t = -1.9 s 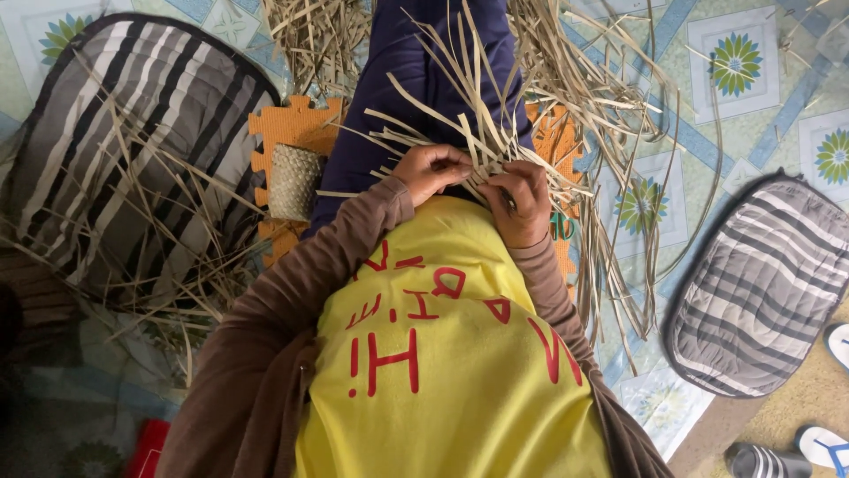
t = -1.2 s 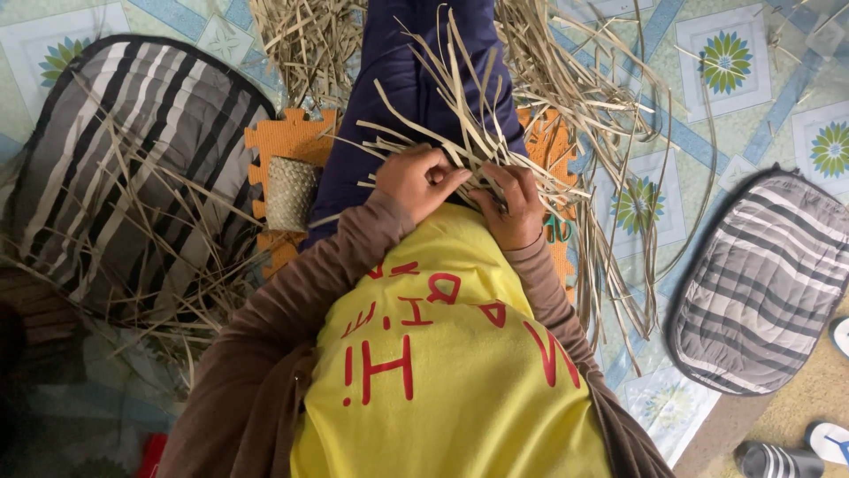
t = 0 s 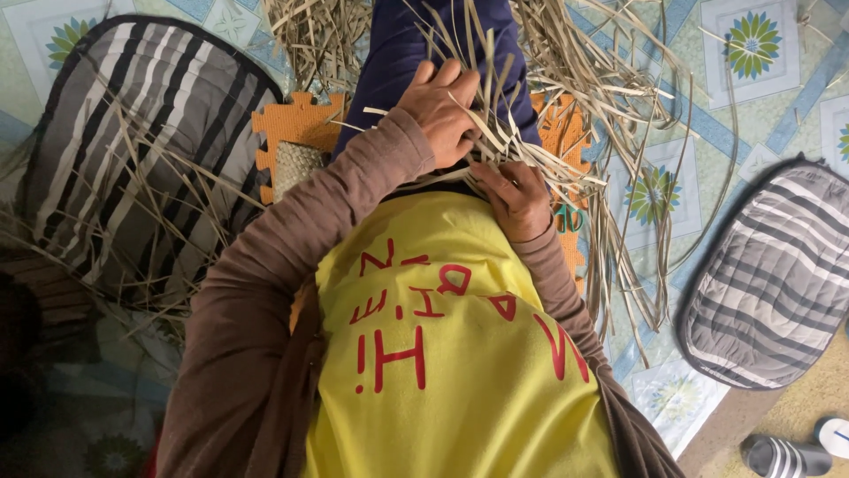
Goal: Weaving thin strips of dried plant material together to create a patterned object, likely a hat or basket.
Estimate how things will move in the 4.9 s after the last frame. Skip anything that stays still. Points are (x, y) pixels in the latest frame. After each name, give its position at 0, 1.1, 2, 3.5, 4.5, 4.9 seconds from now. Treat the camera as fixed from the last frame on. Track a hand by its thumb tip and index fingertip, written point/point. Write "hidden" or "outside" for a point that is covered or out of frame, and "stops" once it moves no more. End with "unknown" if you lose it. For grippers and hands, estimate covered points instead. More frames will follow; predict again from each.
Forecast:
left hand: (463, 135)/(462, 128) (484, 155)/(476, 159) (481, 159)/(483, 150) (473, 169)/(467, 162) (463, 170)/(465, 161) (460, 172)/(458, 167)
right hand: (479, 182)/(475, 165) (486, 173)/(510, 162) (496, 171)/(522, 156) (490, 149)/(497, 150) (480, 155)/(500, 162) (509, 184)/(496, 172)

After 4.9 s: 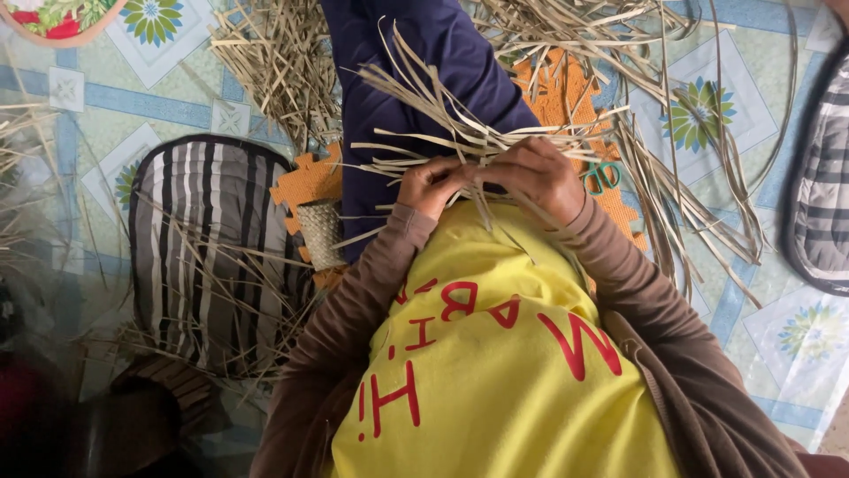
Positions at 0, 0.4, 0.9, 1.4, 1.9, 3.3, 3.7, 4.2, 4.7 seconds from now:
left hand: (468, 172)/(467, 166) (466, 173)/(466, 173) (473, 178)/(469, 173) (472, 187)/(473, 169) (459, 171)/(456, 178) (408, 91)/(420, 79) (472, 169)/(459, 159) (476, 174)/(477, 166) (467, 185)/(452, 171)
right hand: (491, 177)/(477, 170) (489, 141)/(501, 137) (484, 163)/(493, 155) (490, 160)/(484, 153) (486, 168)/(488, 162) (475, 176)/(482, 169) (469, 171)/(477, 149) (472, 182)/(477, 156) (487, 188)/(494, 174)

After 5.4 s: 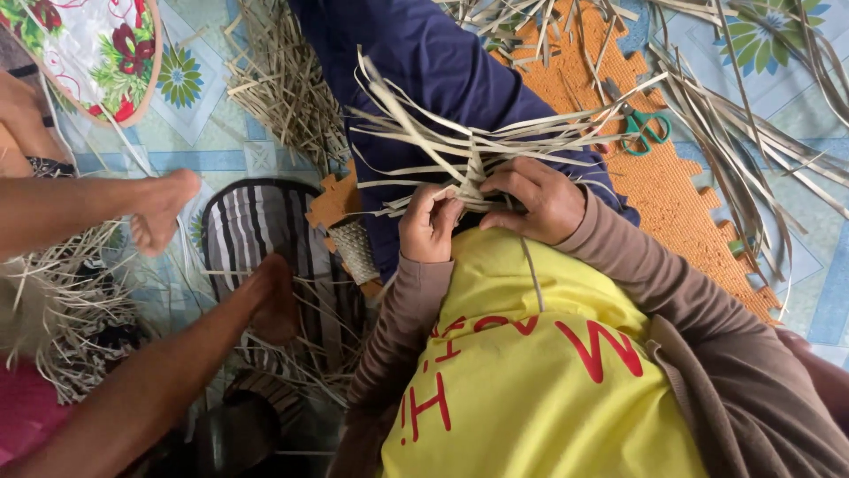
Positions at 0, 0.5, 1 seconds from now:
right hand: (479, 218)/(483, 184) (498, 186)/(502, 182) (583, 173)/(586, 167)

